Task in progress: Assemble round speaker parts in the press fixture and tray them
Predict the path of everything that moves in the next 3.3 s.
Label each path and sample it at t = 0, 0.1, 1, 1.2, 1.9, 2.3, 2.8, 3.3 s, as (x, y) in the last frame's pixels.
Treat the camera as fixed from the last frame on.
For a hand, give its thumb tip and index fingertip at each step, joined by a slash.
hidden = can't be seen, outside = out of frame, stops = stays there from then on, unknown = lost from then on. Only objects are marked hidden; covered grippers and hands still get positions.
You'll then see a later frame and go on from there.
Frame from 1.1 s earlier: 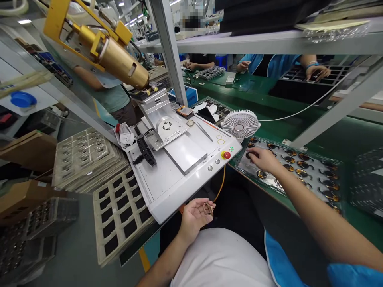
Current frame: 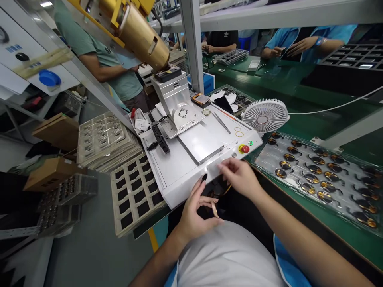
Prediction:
gold ring housing: (214, 210) (220, 209) (217, 208) (208, 197) (212, 202) (212, 201) (213, 201) (205, 192)
black disc with flex cable: (204, 178) (211, 176) (222, 187) (221, 191) (213, 201) (213, 200) (213, 200) (205, 192)
left hand: (223, 225)/(205, 180) (229, 223)/(215, 182) (224, 228)/(214, 189) (212, 211)/(205, 188) (218, 216)/(207, 191) (217, 215)/(207, 188) (218, 215)/(208, 193) (213, 205)/(202, 180)
right hand: (215, 164)/(219, 167) (211, 183)/(209, 176) (219, 186)/(224, 187) (216, 192)/(223, 194) (211, 205)/(218, 192) (208, 202)/(218, 190) (206, 202)/(222, 203) (216, 139)/(227, 144)

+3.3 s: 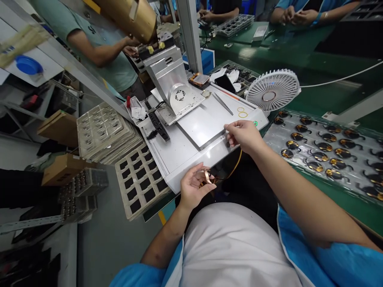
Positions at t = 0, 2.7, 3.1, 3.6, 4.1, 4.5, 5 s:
beige molded tray with cutouts: (141, 179) (85, 137) (94, 129) stops
gold ring housing: hidden (175, 55) (175, 55) (175, 55) (175, 55) (175, 55) (207, 24)
gold ring housing: hidden hidden hidden (150, 155) (139, 152) (128, 118) (150, 84)
left hand: (216, 188)/(204, 165) (119, 149)/(112, 138) (123, 138)/(115, 128) (152, 156)/(151, 152) (144, 154)/(139, 160) (135, 118)/(131, 128) (199, 33)/(172, 60)

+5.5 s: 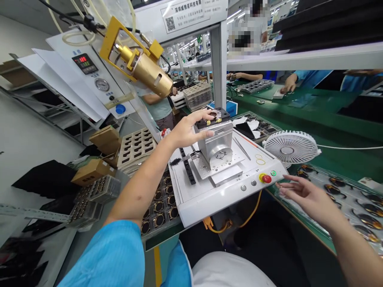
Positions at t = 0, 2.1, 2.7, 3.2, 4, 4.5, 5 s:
gold ring housing: (279, 186) (246, 238) (227, 229) (237, 236) (233, 233) (224, 223) (224, 224)
black disc with flex cable: hidden (279, 217) (230, 206) (231, 200) (237, 207) (225, 221) (225, 223)
left hand: (215, 135)/(214, 120) (249, 260)/(251, 225) (227, 242)/(229, 207) (248, 255)/(234, 205) (240, 251)/(239, 220) (228, 241)/(221, 211) (228, 242)/(218, 212)
right hand: (278, 189)/(279, 176) (285, 213)/(280, 209) (237, 168)/(247, 173) (229, 210)/(226, 201) (233, 210)/(236, 211) (222, 226)/(233, 222) (224, 227)/(232, 219)

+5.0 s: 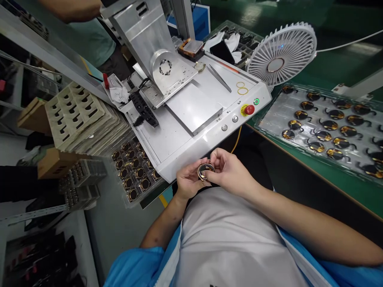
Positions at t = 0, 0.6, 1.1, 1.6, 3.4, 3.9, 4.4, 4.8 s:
gold ring housing: (206, 171) (208, 173) (197, 164) (203, 164) (121, 151) hidden hidden hidden
gold ring housing: hidden hidden hidden hidden outside outside outside (258, 8)
gold ring housing: hidden hidden hidden hidden hidden (104, 126) outside outside
black disc with flex cable: (206, 171) (208, 172) (197, 164) (203, 163) hidden hidden hidden hidden
left hand: (211, 185)/(198, 163) (212, 184)/(201, 164) (202, 173)/(196, 157) (212, 173)/(197, 150) (127, 149)/(126, 153) (129, 133)/(109, 121) outside/(114, 3) outside/(158, 13)
right hand: (205, 175)/(213, 165) (200, 175)/(215, 172) (204, 137)/(216, 136) (203, 151)/(217, 151) unknown

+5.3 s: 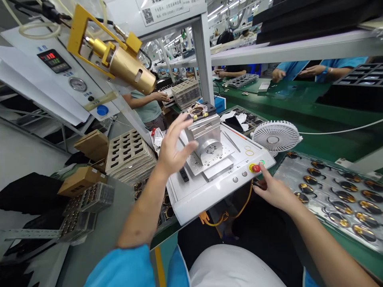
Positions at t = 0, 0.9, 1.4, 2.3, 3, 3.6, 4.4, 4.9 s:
gold ring housing: (256, 183) (230, 218) (226, 225) (237, 235) (226, 234) (235, 234) (222, 219) (223, 223)
black disc with flex cable: hidden hidden hidden (242, 215) (219, 200) (234, 203) (233, 215) (223, 222)
left hand: (198, 144)/(196, 125) (235, 230)/(230, 209) (233, 237)/(227, 215) (239, 250)/(240, 215) (236, 252)/(216, 204) (246, 262)/(233, 212) (225, 233)/(219, 208) (227, 240)/(218, 211)
right hand: (253, 184)/(256, 166) (269, 169)/(271, 171) (278, 151)/(286, 153) (246, 215)/(245, 220) (229, 181)/(237, 185) (231, 203)/(233, 204) (229, 215)/(235, 218) (221, 224)/(231, 216)

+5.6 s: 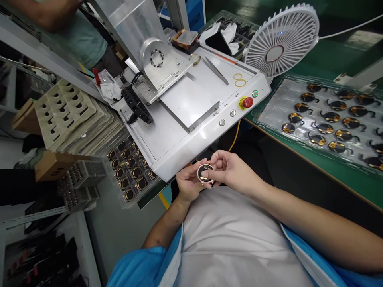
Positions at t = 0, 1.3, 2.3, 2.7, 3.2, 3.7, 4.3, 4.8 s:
gold ring housing: (206, 174) (200, 164) (196, 170) (151, 165) (110, 161) hidden hidden hidden
gold ring housing: hidden hidden hidden outside outside outside outside (270, 54)
gold ring housing: hidden hidden hidden hidden hidden (105, 143) outside outside
black disc with flex cable: (206, 173) (200, 163) (196, 169) hidden hidden hidden hidden hidden
left hand: (211, 186)/(198, 164) (211, 172)/(190, 149) (208, 172)/(206, 163) (162, 156)/(162, 154) (114, 157)/(115, 161) (109, 153)/(110, 156) outside outside
right hand: (198, 178)/(211, 167) (201, 142)/(216, 145) unknown

